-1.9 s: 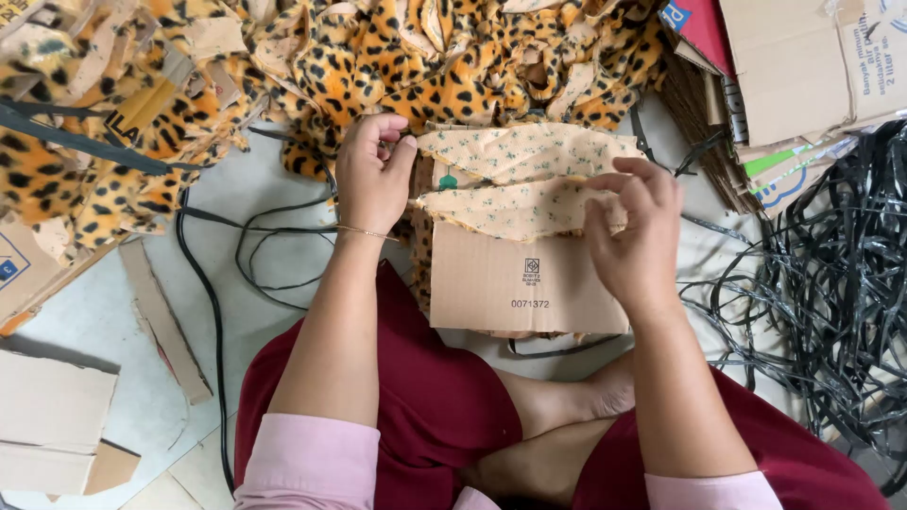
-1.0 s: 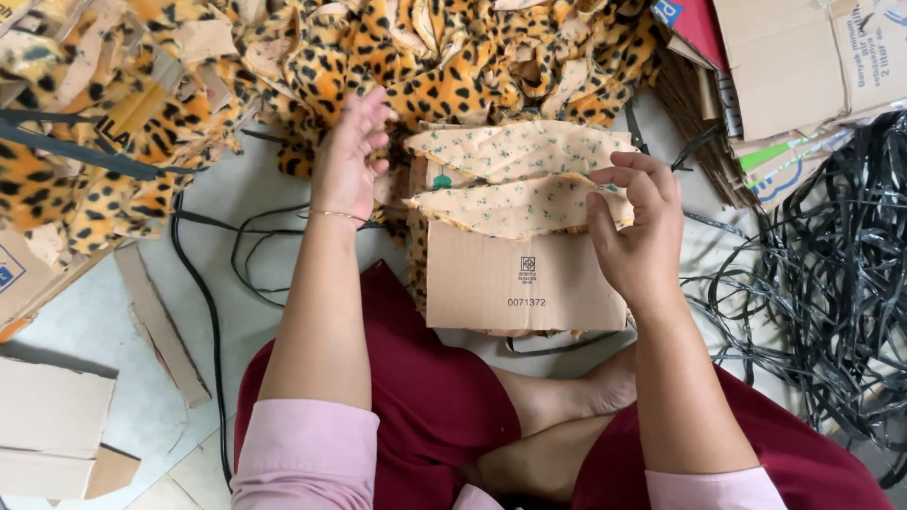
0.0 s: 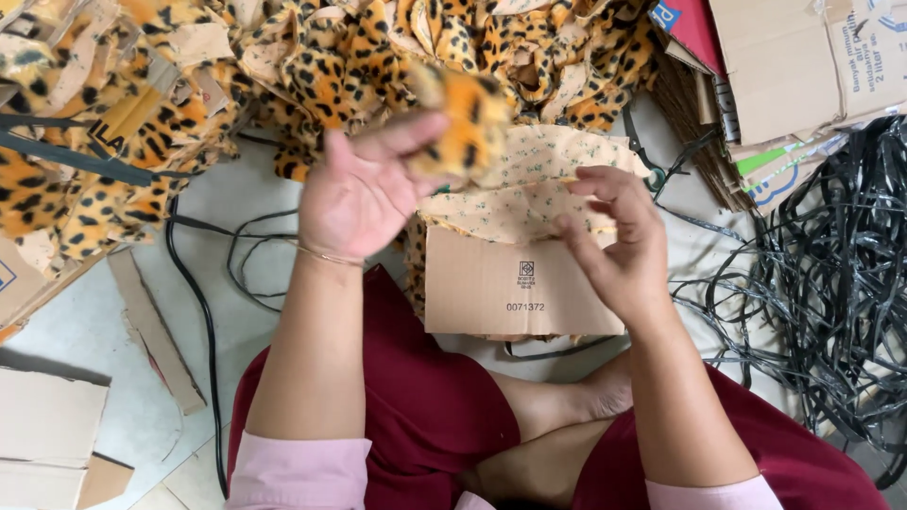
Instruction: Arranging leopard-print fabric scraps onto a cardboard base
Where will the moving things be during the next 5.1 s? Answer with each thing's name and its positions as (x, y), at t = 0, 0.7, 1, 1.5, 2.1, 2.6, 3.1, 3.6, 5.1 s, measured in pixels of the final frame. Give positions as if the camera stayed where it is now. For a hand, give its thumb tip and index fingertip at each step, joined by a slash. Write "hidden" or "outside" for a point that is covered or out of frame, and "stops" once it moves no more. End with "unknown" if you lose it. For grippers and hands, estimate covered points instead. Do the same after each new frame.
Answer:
small leopard-print fabric scrap: hidden (644, 152) (603, 187) (606, 190) (559, 269) (552, 264) (551, 275) stops
curved leopard-print fabric scrap: (465, 125) (561, 204) (507, 197) (497, 175) (468, 166) (467, 161) (472, 164) (491, 172) (516, 271)
left hand: (337, 128)/(437, 122) (528, 248)/(544, 186) (504, 201)/(515, 156) (487, 180)/(492, 120) (445, 170)/(451, 93) (448, 170)/(454, 95) (452, 175)/(459, 99) (473, 194)/(483, 119) (466, 272)/(469, 263)
right hand: (559, 219)/(571, 195) (670, 174)/(613, 177) (654, 192)/(654, 200) (642, 196)/(675, 151) (608, 265)/(566, 237) (601, 289)/(595, 292) (587, 294)/(563, 261) (580, 298)/(564, 299) (573, 282)/(572, 260)

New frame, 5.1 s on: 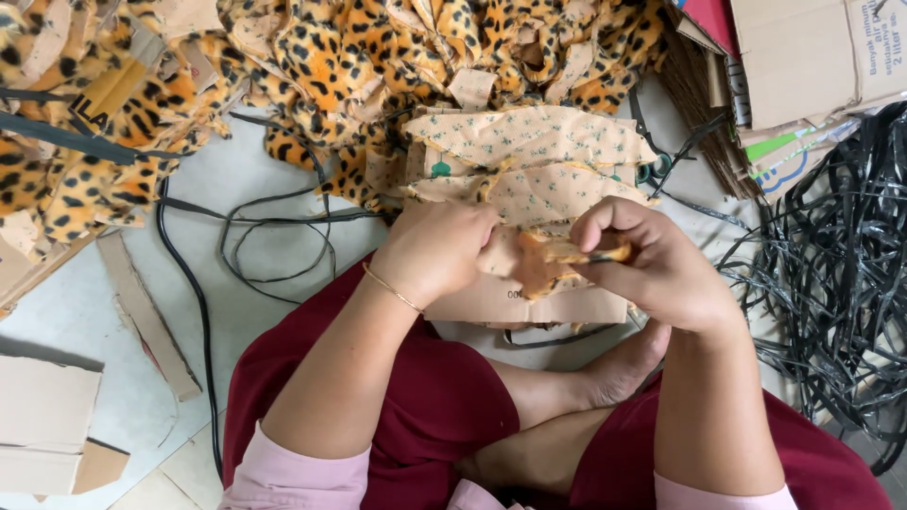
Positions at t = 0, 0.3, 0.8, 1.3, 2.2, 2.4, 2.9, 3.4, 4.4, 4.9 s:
curved leopard-print fabric scrap: (522, 258) (519, 240) (498, 301) (470, 289) (469, 289) (468, 292) (466, 293) (467, 291) (523, 294) (535, 291)
left hand: (470, 259)/(473, 250) (459, 232)/(468, 233) (463, 269)/(472, 260) (431, 236)/(457, 217) (455, 234)/(452, 223) (458, 237)/(454, 226) (463, 235)/(457, 235) (467, 232)/(466, 229) (492, 280)/(489, 275) (489, 270)/(503, 274)
right hand: (581, 270)/(581, 247) (591, 251)/(591, 223) (568, 276)/(557, 242) (535, 287)/(520, 258) (531, 296)/(529, 289) (541, 318)/(544, 307) (518, 249)/(508, 207) (567, 212)/(556, 189) (573, 289)/(576, 276) (601, 281)/(597, 287)

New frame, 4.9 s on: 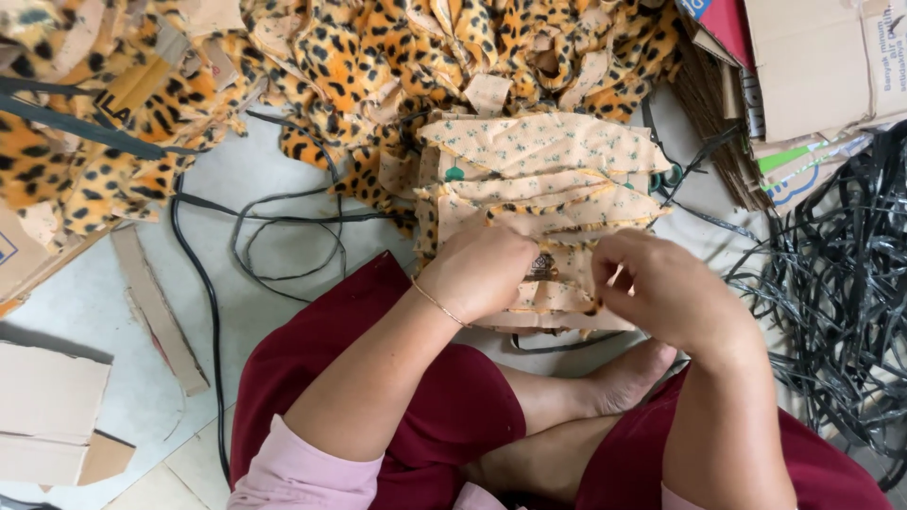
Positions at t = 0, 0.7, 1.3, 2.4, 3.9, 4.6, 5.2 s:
curved leopard-print fabric scrap: (546, 295) (493, 310) stops
long leopard-print fabric strip: hidden (358, 111) (449, 113) (534, 205) (553, 270) (555, 262) (528, 256)
left hand: (498, 273)/(512, 277) (383, 110)/(356, 72) (469, 156)/(469, 131) (521, 273)/(521, 137) (537, 213)/(497, 174) (543, 282)/(514, 227) (477, 259)/(471, 243)
right hand: (611, 287)/(607, 292) (534, 244)/(532, 230) (553, 233)/(548, 178) (580, 241)/(563, 245) (596, 296)/(593, 279) (577, 274)/(612, 203) (556, 280)/(575, 206)

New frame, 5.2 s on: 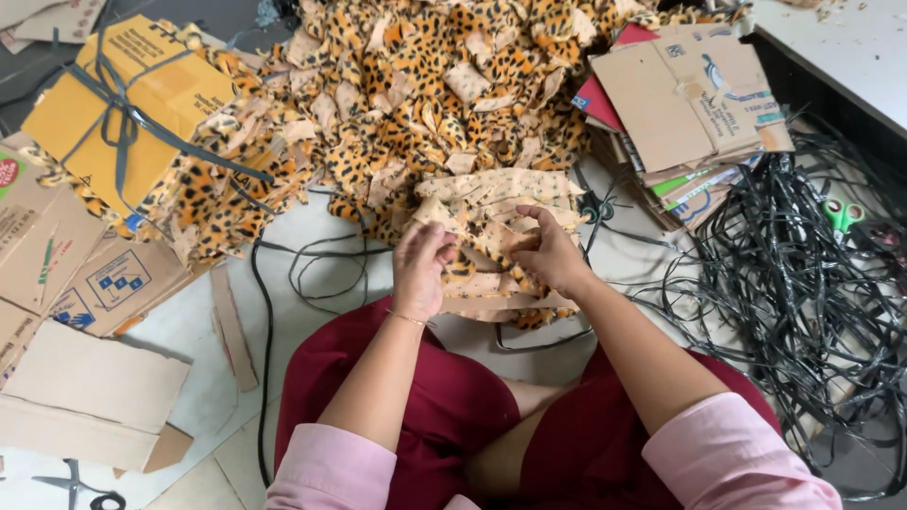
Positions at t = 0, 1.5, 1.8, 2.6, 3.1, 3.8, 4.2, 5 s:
long leopard-print fabric strip: (485, 237) (503, 242) (499, 245) (480, 238) (468, 242) (468, 244) (474, 243) (475, 250)
left hand: (443, 221)/(442, 217) (483, 258)/(476, 256) (479, 265)/(473, 257) (465, 249)/(443, 249) (432, 240)/(438, 232) (455, 244)/(464, 214) (458, 246)/(455, 200) (467, 258)/(457, 197)
right hand: (514, 265)/(520, 215) (535, 233)/(532, 187) (535, 242)/(517, 186) (485, 275)/(480, 255) (477, 281)/(473, 253) (471, 284)/(461, 251) (472, 288)/(472, 227) (478, 274)/(464, 242)

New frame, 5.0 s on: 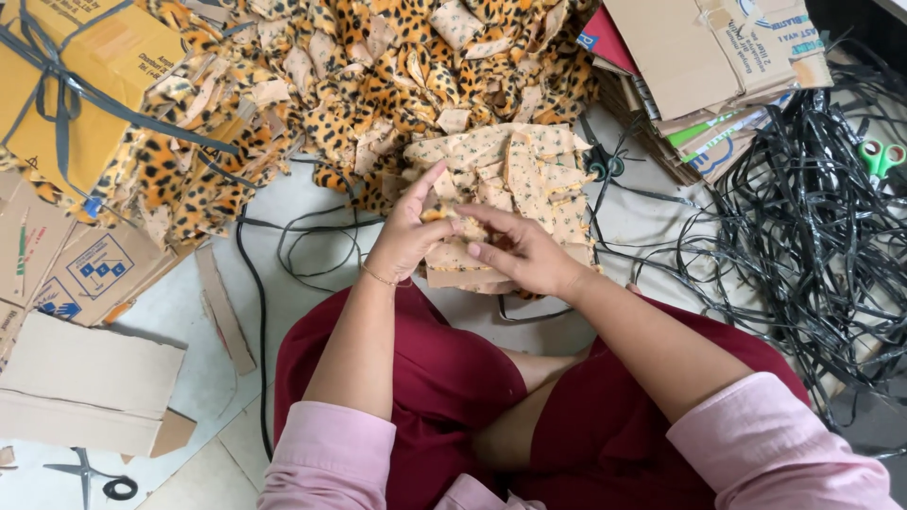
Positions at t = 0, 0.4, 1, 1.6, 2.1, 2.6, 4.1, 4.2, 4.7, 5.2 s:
long leopard-print fabric strip: (468, 220) (465, 205) (474, 208) (481, 193) (479, 193) (506, 201) (481, 204) stops
left hand: (459, 230)/(446, 160) (446, 184)/(426, 130) (420, 172)/(421, 141) (416, 172)/(414, 165) (415, 168)/(406, 144) (518, 231)/(490, 180) (508, 232)/(480, 181) (506, 232)/(480, 183) (506, 235)/(480, 182) (501, 214)/(467, 162)
right hand: (471, 248)/(454, 212) (489, 219)/(476, 209) (512, 220)/(509, 212) (534, 193)/(529, 183) (538, 196)/(531, 188) (540, 192)/(532, 184) (507, 222)/(497, 205) (504, 223)/(495, 204) (506, 223)/(497, 203) (500, 204)/(497, 186)

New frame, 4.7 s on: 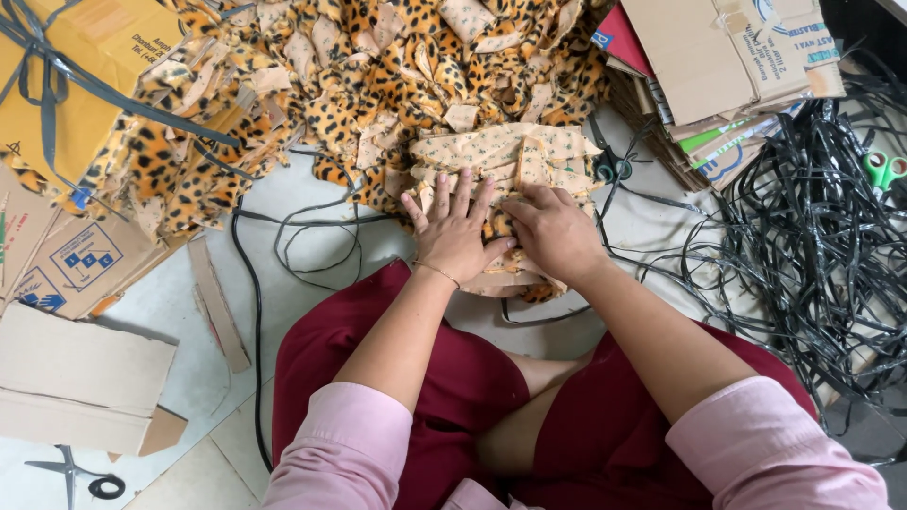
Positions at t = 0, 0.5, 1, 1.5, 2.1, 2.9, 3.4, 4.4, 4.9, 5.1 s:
rounded leopard-print fabric scrap: hidden hidden (361, 132) (309, 139) (347, 101) (548, 193) (583, 193) (566, 186) (560, 175) hidden
left hand: (515, 237)/(489, 181) (512, 216)/(478, 161) (363, 125)/(329, 134) (288, 137)/(288, 168) (312, 124)/(364, 114) (553, 205)/(529, 164) (564, 225)/(574, 210) (596, 268)/(585, 231) (573, 217)/(563, 192) (524, 186)/(495, 155)
right hand: (514, 224)/(505, 204) (509, 205)/(506, 187) (394, 147)/(381, 131) (339, 149)/(327, 124) (374, 95)/(367, 90) (553, 195)/(560, 193) (590, 170)/(583, 164) (567, 182)/(563, 161) (566, 153)/(556, 135) (513, 133)/(503, 114)

